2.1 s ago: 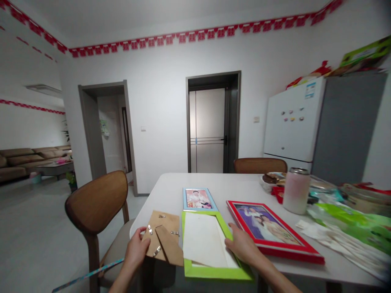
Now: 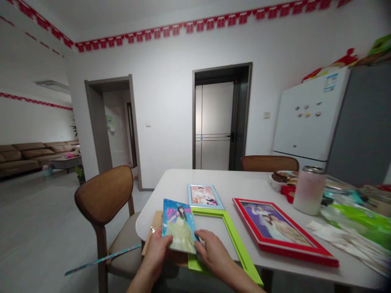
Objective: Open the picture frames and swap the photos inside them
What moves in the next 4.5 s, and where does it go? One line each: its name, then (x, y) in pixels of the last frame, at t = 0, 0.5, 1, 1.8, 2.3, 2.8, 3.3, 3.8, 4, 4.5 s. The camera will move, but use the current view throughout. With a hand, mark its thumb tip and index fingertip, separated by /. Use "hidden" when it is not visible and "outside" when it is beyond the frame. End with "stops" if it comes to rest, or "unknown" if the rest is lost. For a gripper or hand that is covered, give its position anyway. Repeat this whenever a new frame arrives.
brown backing board of the green frame: (155, 230) (155, 230) (155, 230) (155, 230) (155, 230) (155, 230) (165, 230) (198, 233) (217, 240) (223, 238)
photo of a girl in a yellow dress: (179, 227) (217, 217) (215, 233) (213, 235) (213, 235) (210, 233) (216, 228) (216, 228) hidden hidden
left hand: (176, 236)/(179, 227) (235, 262)/(224, 229) (205, 282)/(197, 244) (208, 279)/(207, 262) (216, 277)/(218, 264) (210, 281)/(217, 265) (151, 259)/(157, 234) (190, 252)/(192, 235) (209, 261)/(210, 250) (218, 281)/(213, 256)
right hand: (197, 241)/(192, 234) (229, 219)/(218, 208) unknown

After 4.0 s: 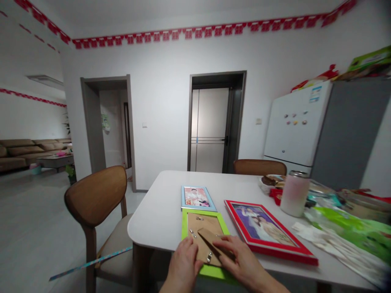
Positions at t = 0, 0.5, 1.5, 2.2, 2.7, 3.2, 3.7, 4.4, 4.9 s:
lime green picture frame: (206, 240) (209, 239) (208, 239) (208, 239) (206, 241) (202, 240) (205, 237) (210, 231) (195, 196)
brown backing board of the green frame: (205, 238) (212, 237) (208, 236) (205, 232) (199, 238) (196, 235) (207, 231) (251, 232) hidden
left hand: (200, 262)/(201, 251) (208, 282)/(204, 257) (206, 275)/(201, 255) (204, 279)/(202, 255) (203, 283)/(198, 250) (202, 285)/(197, 250) (199, 277)/(197, 249) (215, 255)/(214, 232) (193, 214)/(190, 201)
right hand: (221, 256)/(213, 245) (222, 234)/(220, 239) (220, 232)/(218, 240) (194, 237)/(193, 245) (198, 222)/(194, 224) (198, 214)/(198, 215) (211, 264)/(206, 270) (241, 234)/(224, 228) (209, 226)/(201, 225)

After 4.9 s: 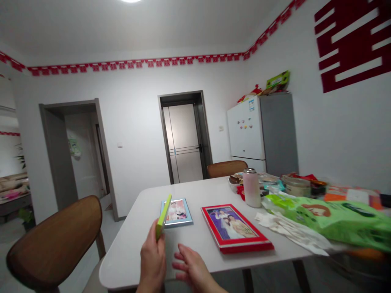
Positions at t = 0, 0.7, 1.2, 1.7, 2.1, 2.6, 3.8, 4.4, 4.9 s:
lime green picture frame: (164, 216) (228, 217) (231, 225) stops
light blue picture frame: (177, 212) (177, 212) (177, 212) (180, 231) (175, 237) (171, 252) (172, 260) (174, 260) (172, 255)
pink portrait photo with cream backing sheet: (177, 211) (177, 211) (177, 211) (181, 230) (176, 235) hidden hidden hidden hidden
brown backing board of the blue frame: hidden hidden hidden hidden hidden (160, 251) (161, 254) (162, 261) (162, 256)
left hand: (162, 236)/(160, 221) (222, 235)/(213, 221) (187, 243)/(181, 231) (185, 273)/(179, 242) (179, 258)/(183, 245) (157, 271)/(152, 264) outside/(162, 288) outside/(160, 292) outside/(166, 280)
right hand: (179, 243)/(174, 244) (251, 219)/(246, 214) (196, 226)/(191, 217) (189, 253)/(179, 247) (200, 245)/(198, 235) (176, 268)/(172, 252) (163, 272)/(159, 263) (188, 251)/(184, 250) (183, 265)/(181, 255)

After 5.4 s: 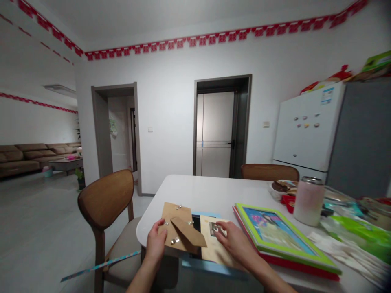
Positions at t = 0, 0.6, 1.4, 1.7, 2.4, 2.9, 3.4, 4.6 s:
light blue picture frame: (213, 244) (204, 237) (219, 230) (215, 244) (217, 248) stops
pink portrait photo with cream backing sheet: (215, 241) (203, 237) (205, 219) (183, 234) (183, 230) (211, 234) (213, 240) (216, 244)
brown backing board of the blue frame: (178, 228) (164, 233) (159, 236) (159, 236) (159, 236) (159, 236) (159, 236) (172, 224)
left hand: (166, 228)/(165, 219) (160, 236)/(159, 225) (209, 237)/(209, 217) (171, 237)/(169, 223) (180, 254)/(187, 236) (196, 240)/(188, 226) (202, 264)/(201, 249) unknown
right hand: (215, 231)/(214, 224) (215, 242)/(212, 245) (223, 222)/(217, 211) (234, 240)/(230, 231) (200, 232)/(197, 222) (223, 229)/(218, 217) (227, 230)/(222, 223) (181, 240)/(176, 234)

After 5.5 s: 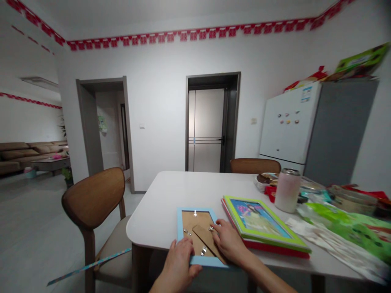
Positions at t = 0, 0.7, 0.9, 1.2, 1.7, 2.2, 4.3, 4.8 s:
lime green picture frame: (259, 221) (259, 221) (259, 221) (259, 221) (259, 221) (259, 221) (208, 210) (196, 192)
light blue picture frame: (200, 234) (201, 240) (197, 240) (197, 240) (197, 240) (195, 233) (207, 196) (198, 193)
pink portrait photo with cream backing sheet: hidden hidden hidden hidden hidden hidden (207, 194) (195, 191)
brown backing board of the blue frame: (200, 233) (197, 240) (193, 240) (192, 239) (194, 235) (193, 230) hidden hidden
red picture frame with photo: (270, 248) (270, 248) (270, 248) (270, 248) (270, 248) (270, 248) (211, 215) (202, 210)
left hand: (199, 270)/(197, 254) (200, 279)/(196, 250) (200, 282)/(195, 250) (200, 282)/(193, 248) (198, 280)/(195, 253) (192, 271)/(190, 246) (197, 202)/(196, 200) (186, 189)/(178, 180)
right hand: (215, 232)/(211, 230) (200, 219)/(199, 223) (195, 217)/(195, 221) (193, 215)/(195, 218) unknown

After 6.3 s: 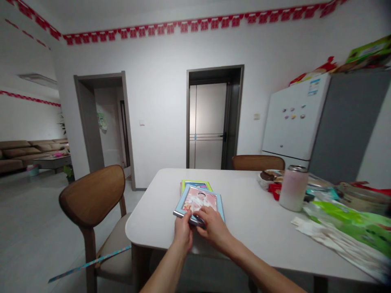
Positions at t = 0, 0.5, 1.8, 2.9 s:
light blue picture frame: (200, 204) (211, 253) (208, 245) (206, 246)
brown backing board of the blue frame: hidden (211, 249) (206, 244) (205, 242)
left hand: (193, 209)/(193, 208) (224, 285)/(234, 261) outside/(195, 259) outside/(192, 267)

